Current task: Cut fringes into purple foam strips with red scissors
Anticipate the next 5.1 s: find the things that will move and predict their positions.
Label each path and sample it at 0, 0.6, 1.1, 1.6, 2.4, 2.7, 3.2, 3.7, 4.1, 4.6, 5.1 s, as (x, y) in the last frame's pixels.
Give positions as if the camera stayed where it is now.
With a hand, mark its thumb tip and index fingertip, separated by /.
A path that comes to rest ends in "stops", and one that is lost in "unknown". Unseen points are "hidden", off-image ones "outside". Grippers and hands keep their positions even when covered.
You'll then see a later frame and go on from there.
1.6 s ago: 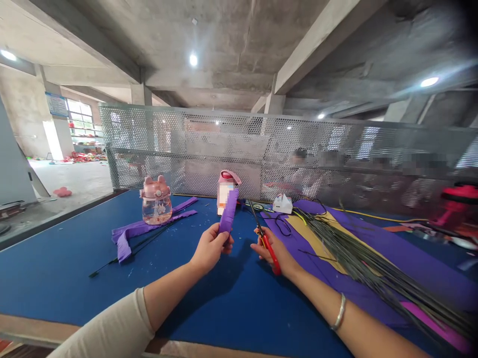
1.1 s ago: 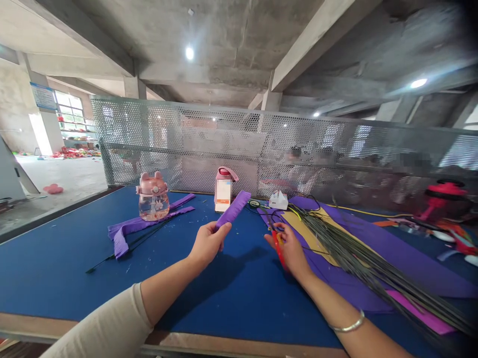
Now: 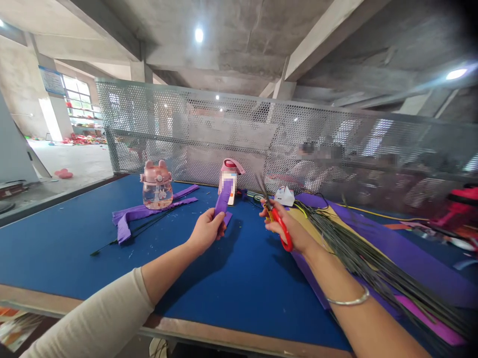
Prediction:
purple fringed foam strip: (223, 202) (233, 201) (246, 204) (247, 204) (246, 202) stops
scissors with red and yellow handles: (274, 213) (261, 241) stops
left hand: (227, 212)/(226, 217) (234, 215)/(229, 226) (239, 223)/(234, 232) (240, 223)/(233, 234) (239, 222)/(232, 233) (239, 222)/(232, 233) (237, 220)/(231, 228) (239, 222)/(232, 233) (240, 222)/(232, 233) (240, 222)/(233, 232) (240, 220)/(236, 229)
right hand: (264, 222)/(263, 204) (251, 255)/(247, 236) (246, 245)/(245, 228) (247, 244)/(244, 229) (248, 242)/(246, 229) (249, 241)/(247, 231) (246, 251)/(247, 230) (247, 249)/(246, 233) (247, 248)/(246, 233) (247, 248)/(248, 238) (248, 246)/(248, 239)

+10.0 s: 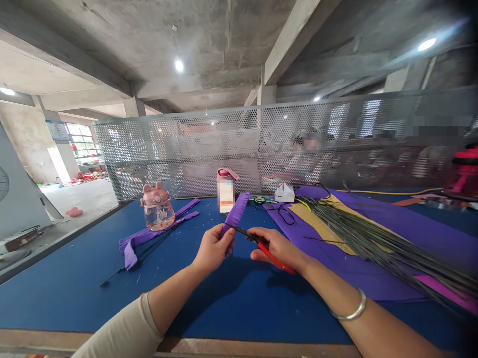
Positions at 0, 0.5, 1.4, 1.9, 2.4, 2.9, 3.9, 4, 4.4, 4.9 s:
right hand: (247, 255)/(247, 243) (246, 251)/(249, 245) (252, 257)/(248, 243) (250, 254)/(249, 246) (249, 252)/(248, 246) (249, 250)/(248, 245) (254, 252)/(247, 242) (259, 253)/(248, 244) (254, 254)/(248, 246) (252, 254)/(247, 246)

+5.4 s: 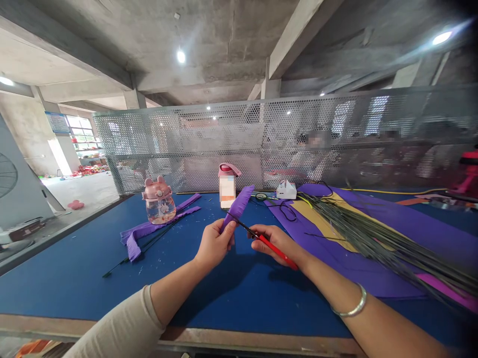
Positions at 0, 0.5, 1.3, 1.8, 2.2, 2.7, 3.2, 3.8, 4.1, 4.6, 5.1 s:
scissors with red and yellow handles: (261, 238) (262, 238) (258, 240) (259, 240) (261, 239) (260, 238) (259, 241) (260, 239) (259, 239) (260, 239) (270, 222)
right hand: (250, 246)/(250, 243) (247, 245)/(250, 243) (255, 251)/(247, 242) (249, 248)/(247, 242) (247, 246)/(248, 243) (247, 246)/(249, 241) (254, 250)/(248, 244) (248, 246)/(248, 243) (246, 247)/(250, 245) (250, 252)/(248, 241) (264, 211)/(261, 221)

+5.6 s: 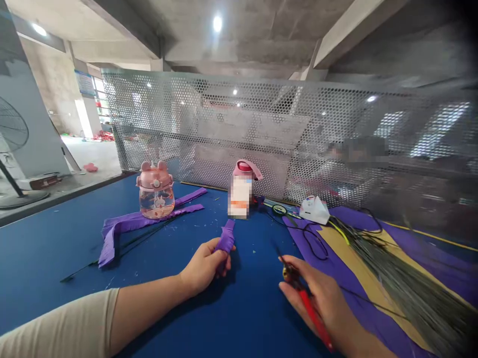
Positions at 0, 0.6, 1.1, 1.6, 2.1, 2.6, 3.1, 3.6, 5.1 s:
purple fringed foam strip: (226, 240) (229, 240) (234, 242) (240, 240) (245, 246) (254, 256) (258, 254) (259, 251) (252, 251)
scissors with red and yellow handles: (298, 286) (296, 288) (308, 266) (288, 300) (288, 305) (292, 313) (292, 311) (291, 309) (290, 306)
left hand: (230, 251)/(233, 253) (234, 248)/(232, 256) (243, 251)/(240, 255) (246, 258)/(245, 260) (248, 266)/(244, 272) (257, 280)/(250, 293) (256, 281)/(249, 294) (257, 281)/(250, 296) (254, 276)/(244, 288)
right hand: (280, 282)/(278, 261) (285, 289)/(273, 258) (292, 272)/(285, 269) (272, 324)/(265, 282) (268, 331)/(264, 285) (274, 345)/(263, 290) (268, 335)/(266, 294) (266, 324)/(266, 293) (267, 319)/(266, 291)

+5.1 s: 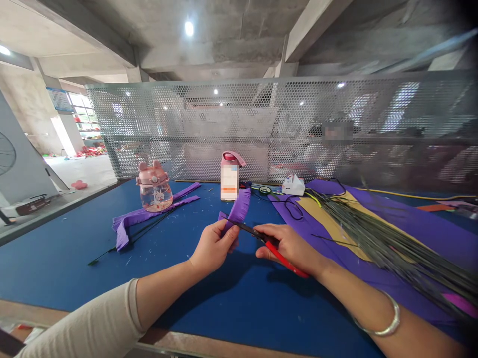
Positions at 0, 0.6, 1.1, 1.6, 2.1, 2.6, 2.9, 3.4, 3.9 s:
left hand: (240, 226)/(235, 238) (239, 226)/(240, 232) (238, 223)/(236, 233) (238, 225)/(238, 234) (239, 225)/(238, 234) (237, 221)/(234, 230) (239, 224)/(237, 233) (240, 225)/(239, 233) (241, 226)/(242, 232)

